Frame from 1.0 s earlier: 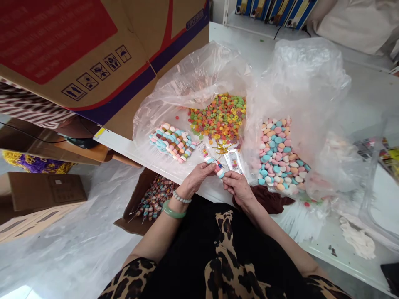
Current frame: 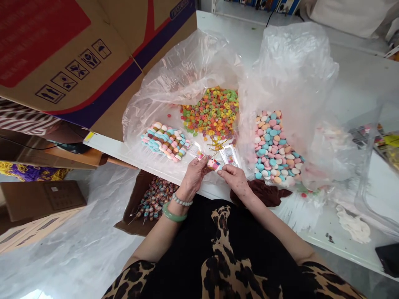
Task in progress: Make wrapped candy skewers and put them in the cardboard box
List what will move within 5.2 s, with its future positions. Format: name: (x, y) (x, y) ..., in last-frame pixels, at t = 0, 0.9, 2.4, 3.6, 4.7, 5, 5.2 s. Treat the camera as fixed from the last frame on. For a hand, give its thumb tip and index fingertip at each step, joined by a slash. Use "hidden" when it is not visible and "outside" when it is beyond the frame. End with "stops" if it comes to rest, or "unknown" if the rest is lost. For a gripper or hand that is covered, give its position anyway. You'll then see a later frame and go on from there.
left hand: (209, 157)/(210, 159) (206, 156)/(211, 159) (215, 159)/(213, 163) (209, 156)/(209, 163) (213, 170)/(213, 175) stops
right hand: (220, 171)/(224, 178) (218, 171)/(220, 171) (219, 163)/(222, 168) (216, 168)/(217, 172) stops

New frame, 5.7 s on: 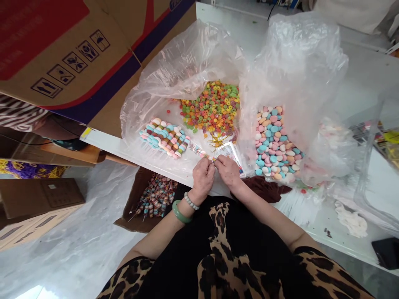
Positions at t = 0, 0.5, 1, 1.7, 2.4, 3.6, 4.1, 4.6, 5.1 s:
pastel marshmallow candy skewer: (205, 155) (206, 156) (207, 155) (208, 153) (208, 156) (204, 159) (204, 154) (201, 158) (196, 153)
clear printed candy wrapper: (202, 153) (205, 154) (206, 153) (205, 151) (206, 154) (201, 157) (201, 152) (198, 157) (193, 150)
left hand: (213, 165)/(212, 170) (207, 155)/(207, 154) (218, 162)/(218, 159) (210, 154)/(213, 158) (211, 163)/(209, 168) (213, 166)/(212, 171) (211, 163)/(211, 167) (214, 166)/(213, 169) (204, 153)/(205, 157)

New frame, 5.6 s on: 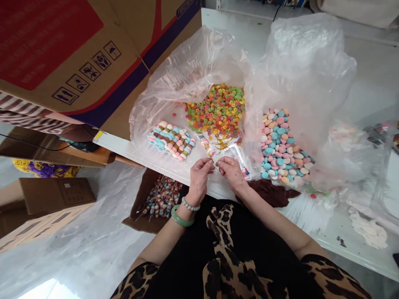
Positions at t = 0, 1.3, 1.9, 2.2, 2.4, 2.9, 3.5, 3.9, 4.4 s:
pastel marshmallow candy skewer: (210, 151) (207, 150) (203, 153) (202, 153) (200, 154) (203, 157) (205, 155) (208, 155) (212, 160)
clear printed candy wrapper: (209, 149) (206, 148) (202, 151) (200, 151) (197, 151) (202, 155) (202, 154) (207, 153) (210, 158)
left hand: (214, 161)/(212, 162) (209, 161)/(209, 167) (213, 165)/(213, 173) (208, 156)/(210, 163) (207, 153)/(209, 158) (205, 152)/(209, 157) (206, 152)/(212, 155) (210, 154)/(215, 157) (213, 156)/(214, 159)
right hand: (217, 163)/(217, 167) (215, 167)/(216, 172) (217, 161)/(217, 167) (215, 165)/(215, 170) (214, 167)/(211, 170) (213, 169)/(214, 174) (211, 167)/(212, 164) (215, 164)/(216, 166) (225, 163)/(226, 168)

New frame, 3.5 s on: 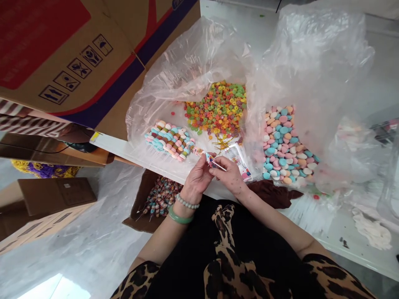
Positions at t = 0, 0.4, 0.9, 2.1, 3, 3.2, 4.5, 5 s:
pastel marshmallow candy skewer: (204, 156) (208, 156) (213, 161) (214, 151) (203, 156) (200, 151) (191, 150) (186, 150)
clear printed candy wrapper: (202, 154) (207, 154) (210, 159) (212, 148) (201, 154) (197, 148) (192, 147) (186, 148)
left hand: (206, 152)/(212, 156) (210, 155)/(216, 157) (213, 157)/(215, 159) (225, 163)/(219, 171) (214, 157)/(216, 164) (212, 154)/(219, 155) (191, 165)/(192, 171) (186, 163)/(185, 169)
right hand: (211, 168)/(212, 165) (215, 165)/(216, 167) (226, 164)/(227, 169) (226, 165)/(222, 167) (218, 170)/(217, 174) (219, 170)/(215, 167) (218, 150)/(215, 151) (222, 147)/(218, 150)

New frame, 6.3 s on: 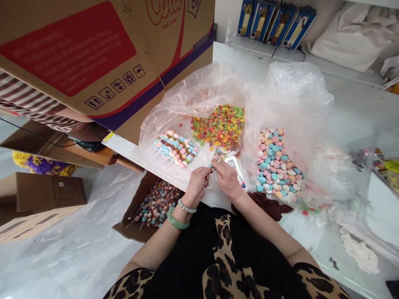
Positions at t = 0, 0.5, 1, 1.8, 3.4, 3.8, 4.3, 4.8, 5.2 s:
pastel marshmallow candy skewer: (216, 158) (211, 156) (215, 155) (221, 157) (205, 197) hidden hidden hidden hidden
clear printed candy wrapper: (216, 156) (212, 154) (217, 152) (222, 155) (205, 200) hidden hidden hidden hidden
gold twist tie: (212, 168) (211, 169) (222, 165) (215, 166) (203, 178) hidden hidden hidden hidden
clear printed candy wrapper: hidden hidden hidden hidden (233, 176) (233, 176) (233, 170) (238, 172) (204, 180)
left hand: (212, 167)/(209, 173) (209, 165)/(207, 172) (212, 164)/(210, 169) (216, 167)/(215, 173) (198, 173)/(208, 181) (204, 202)/(201, 202) (179, 202)/(178, 199) (233, 180)/(232, 177) (207, 176)/(206, 178)
right hand: (219, 168)/(212, 167) (215, 171)/(213, 171) (230, 167)/(227, 168) (218, 168)/(217, 174) unknown

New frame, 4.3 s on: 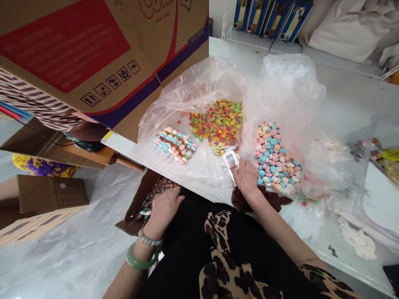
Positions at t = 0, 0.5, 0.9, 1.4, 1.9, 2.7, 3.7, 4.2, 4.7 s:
clear printed candy wrapper: (232, 164) (237, 165) (204, 173) (157, 176) (182, 159) (199, 139) (196, 164) (192, 167) (196, 168)
pastel marshmallow candy skewer: hidden hidden hidden (194, 156) (208, 156) (215, 162) (211, 167) (209, 168) (207, 170)
left hand: (180, 197)/(179, 194) (232, 174)/(231, 170) (206, 170)/(205, 173) (165, 175)/(166, 177) (185, 164)/(181, 165) (196, 146)/(199, 147) (203, 156)/(202, 158) (199, 158)/(198, 158) (201, 159)/(200, 160)
right hand: (236, 167)/(240, 163) (250, 161)/(248, 165) (205, 165)/(204, 169) (194, 171)/(195, 175) (216, 165)/(215, 167) (227, 171)/(225, 174) (224, 176)/(222, 180) (221, 178)/(221, 182) (217, 180)/(216, 184)

